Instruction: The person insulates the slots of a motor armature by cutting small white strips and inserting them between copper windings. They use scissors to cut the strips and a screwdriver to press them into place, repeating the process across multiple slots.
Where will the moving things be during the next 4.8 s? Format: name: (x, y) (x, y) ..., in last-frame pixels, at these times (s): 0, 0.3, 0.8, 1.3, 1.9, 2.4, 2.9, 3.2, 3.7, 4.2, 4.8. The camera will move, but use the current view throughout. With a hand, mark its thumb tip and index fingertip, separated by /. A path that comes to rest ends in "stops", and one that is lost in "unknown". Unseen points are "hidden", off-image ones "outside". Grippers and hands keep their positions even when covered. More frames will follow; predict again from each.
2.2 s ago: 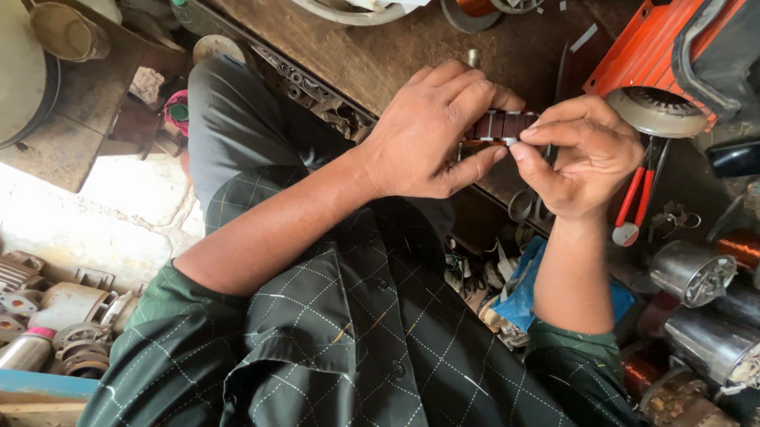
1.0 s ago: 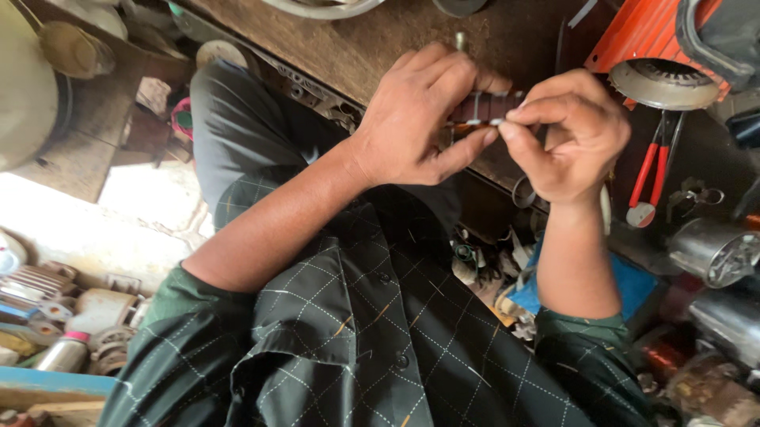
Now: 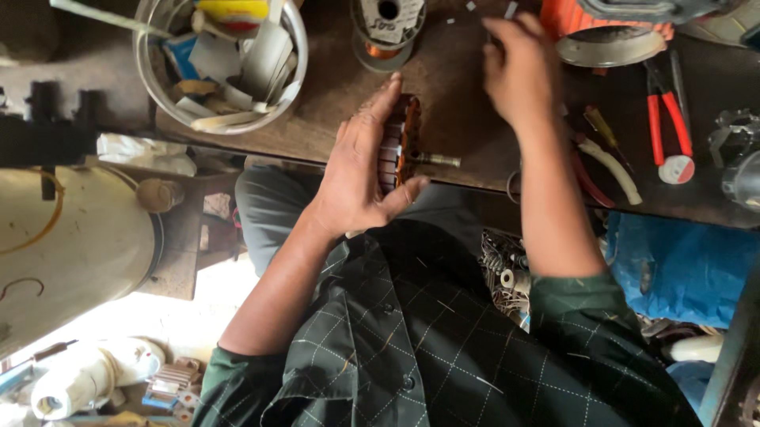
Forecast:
motor armature with copper windings: (399, 147) (403, 147) (418, 140) (421, 149) (413, 151) (405, 141) (404, 135) (403, 134) (393, 143) (349, 155) (391, 157)
small white insulation piece: (511, 9) hidden hidden hidden (439, 163) (428, 149) (430, 141) (423, 141) (431, 148) hidden hidden
left hand: (416, 186)/(386, 84) (433, 199)/(399, 84) (413, 195)/(430, 82) (438, 190)/(411, 125) (429, 174)/(406, 138) (421, 165)/(396, 130) (419, 161)/(394, 120) (419, 157)/(394, 120) (412, 169)/(384, 127) (385, 168)/(361, 120) (406, 177)/(393, 140)
right hand: (491, 46)/(489, 20) (469, 59)/(458, 36) (461, 185)/(455, 167) (480, 166)/(486, 164) (440, 162)/(446, 156) (430, 146)/(428, 152) (427, 145)/(437, 141) (419, 139)/(421, 139) (442, 145)/(442, 130) (362, 155)/(359, 143) (421, 160)/(424, 140)

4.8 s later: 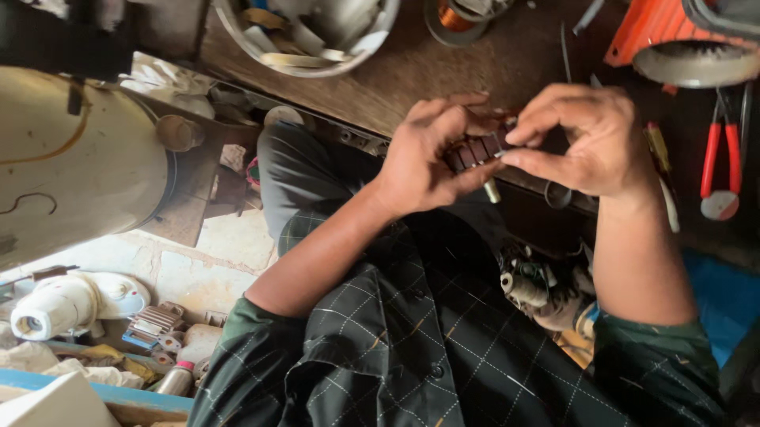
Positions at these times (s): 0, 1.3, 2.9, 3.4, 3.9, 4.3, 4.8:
motor armature with copper windings: (480, 147) (469, 142) (434, 114) (421, 121) (429, 115) (445, 101) (438, 93)
white insulation strip: (588, 17) (588, 17) hidden hidden (544, 41) (523, 115) (509, 129)
left hand: (492, 171)/(490, 129) (432, 167)/(449, 77) (439, 146)/(420, 98) (405, 164)/(390, 120) (420, 157)/(403, 112) (451, 135)/(432, 85) (450, 137)/(429, 82)
right hand: (509, 156)/(520, 135) (466, 174)/(499, 150) unknown

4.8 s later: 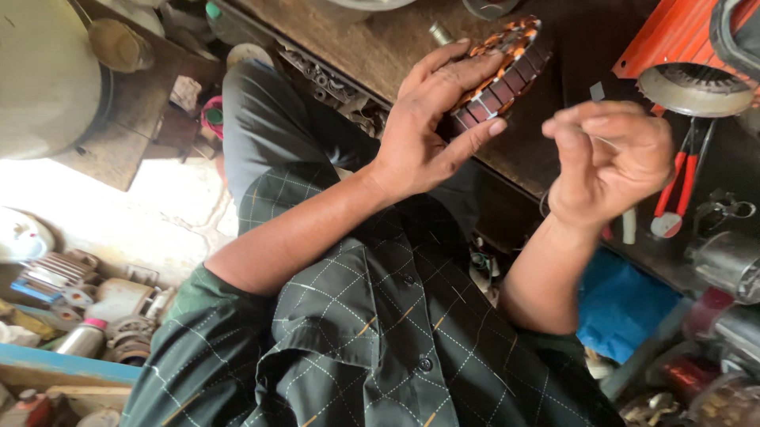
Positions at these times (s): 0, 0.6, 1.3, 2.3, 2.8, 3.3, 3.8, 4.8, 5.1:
motor armature with copper windings: (499, 78) (491, 62) (499, 53) (492, 53) (490, 44) (488, 44) (487, 44) (483, 55) (489, 91)
white insulation strip: (603, 141) (484, 81) (505, 103) (503, 100) (502, 90) (501, 85) (505, 80) (493, 85) (547, 105)
left hand: (497, 131)/(495, 63) (483, 125)/(500, 86) (486, 123)/(498, 76) (477, 116)/(492, 74) (473, 114)/(490, 65) (472, 113)/(489, 64) (477, 112)/(495, 61) (476, 118)/(492, 65) (487, 151)/(496, 81)
right hand: (566, 126)/(594, 122) (498, 97)/(500, 101) (512, 95)/(515, 94) (506, 90)/(512, 89) (501, 92)/(508, 85) (500, 89)/(506, 80) (505, 82)/(518, 73) (498, 81)/(521, 82) (561, 107)/(559, 97)

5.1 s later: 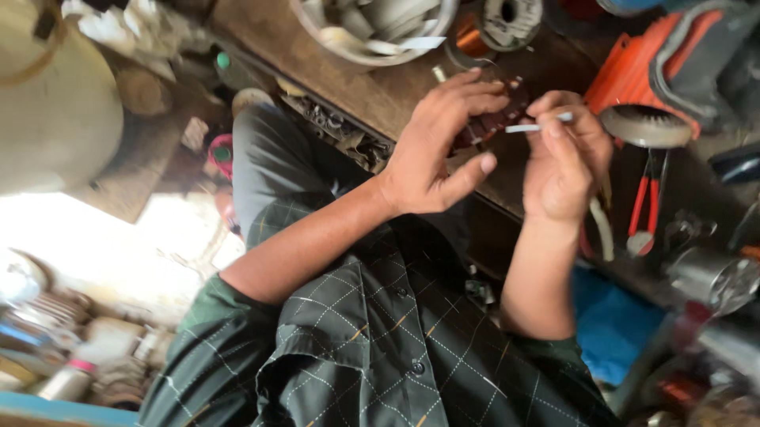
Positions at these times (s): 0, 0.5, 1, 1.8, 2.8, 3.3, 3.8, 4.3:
dark metal scissors: (544, 189) (544, 189) (546, 188) (511, 251) (517, 238) (524, 217) (546, 176) (546, 176)
white insulation strip: (538, 123) (521, 169) (533, 243) (542, 206) (539, 202) (515, 238) (494, 229) (516, 224)
left hand: (492, 160)/(497, 104) (496, 171)/(491, 172) (507, 243)/(506, 236) (526, 204)/(525, 208) (533, 204)/(526, 206) (508, 236)/(498, 239) (484, 230)/(484, 235) (478, 222)/(481, 231)
right hand: (548, 126)/(546, 118) (560, 182)/(572, 169) (532, 231)/(557, 217) (493, 291)/(476, 280) (489, 278)/(483, 283) (508, 253)/(529, 256) (499, 235)/(508, 227) (527, 228)/(537, 228)

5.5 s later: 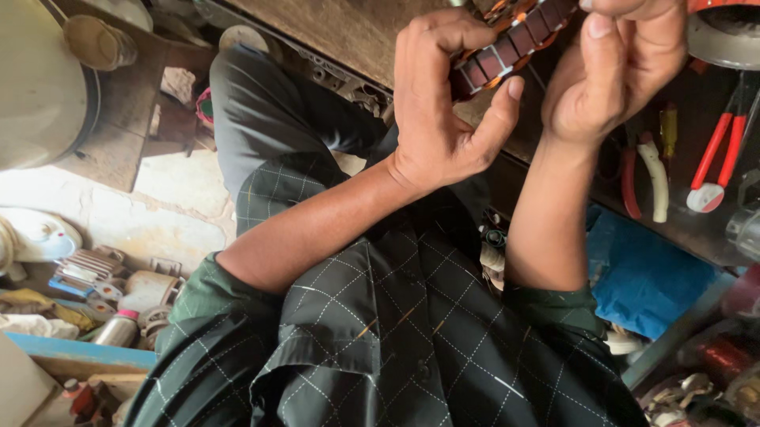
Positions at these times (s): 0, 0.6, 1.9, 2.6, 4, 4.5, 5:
motor armature with copper windings: (513, 43) (520, 35) (524, 16) outside (545, 22) (546, 18) (522, 50)
white insulation strip: hidden hidden (558, 30) (551, 7) (563, 42) (562, 37) (543, 66)
left hand: (512, 79)/(484, 30) (517, 63)/(494, 23) (525, 47)/outside (535, 23)/outside (523, 72)/outside (524, 71)/outside (529, 94)/(532, 22)
right hand: (597, 24)/(608, 14) (608, 15)/(613, 2) (565, 37)/(575, 29) (561, 4)/(567, 4) (571, 52)/(584, 31) (572, 37)/(586, 27) (566, 65)/(586, 55)

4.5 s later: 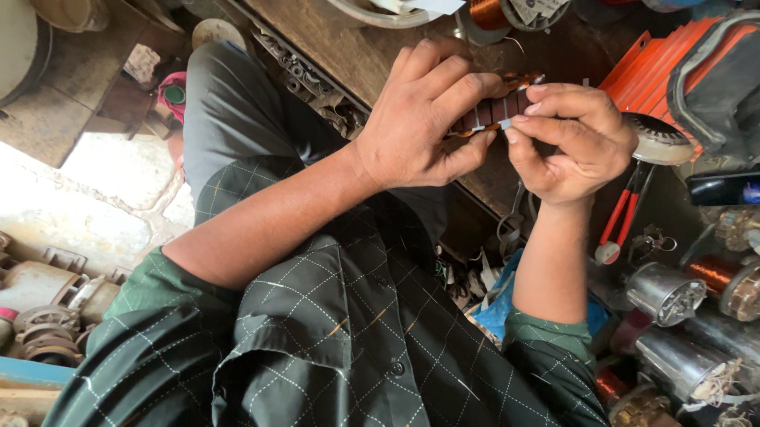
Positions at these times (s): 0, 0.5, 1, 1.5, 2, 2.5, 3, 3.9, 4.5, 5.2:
motor armature with copper windings: (496, 107) (486, 129) (485, 139) (482, 177) (461, 165) (453, 163) (451, 155) stops
yellow-handled screwdriver: (575, 204) (575, 204) (575, 204) (633, 233) (568, 157) (552, 154) (553, 147) (544, 151) (546, 154) (551, 151)
white insulation strip: (506, 123) (492, 141) hidden hidden hidden hidden hidden hidden hidden hidden
left hand: (479, 141)/(499, 82) (480, 157)/(489, 110) (491, 167)/(475, 129) (478, 222)/(478, 180) (459, 200)/(455, 149) (454, 199)/(450, 145) (452, 192)/(447, 135) stops
right hand: (512, 125)/(521, 120) (507, 143)/(520, 140) (576, 226)/(591, 219) (600, 226)/(616, 215) (527, 158)/(566, 134) (507, 154)/(551, 132) (507, 149)/(551, 126) (501, 152)/(543, 130) (504, 152)/(547, 135) (504, 149)/(549, 133)

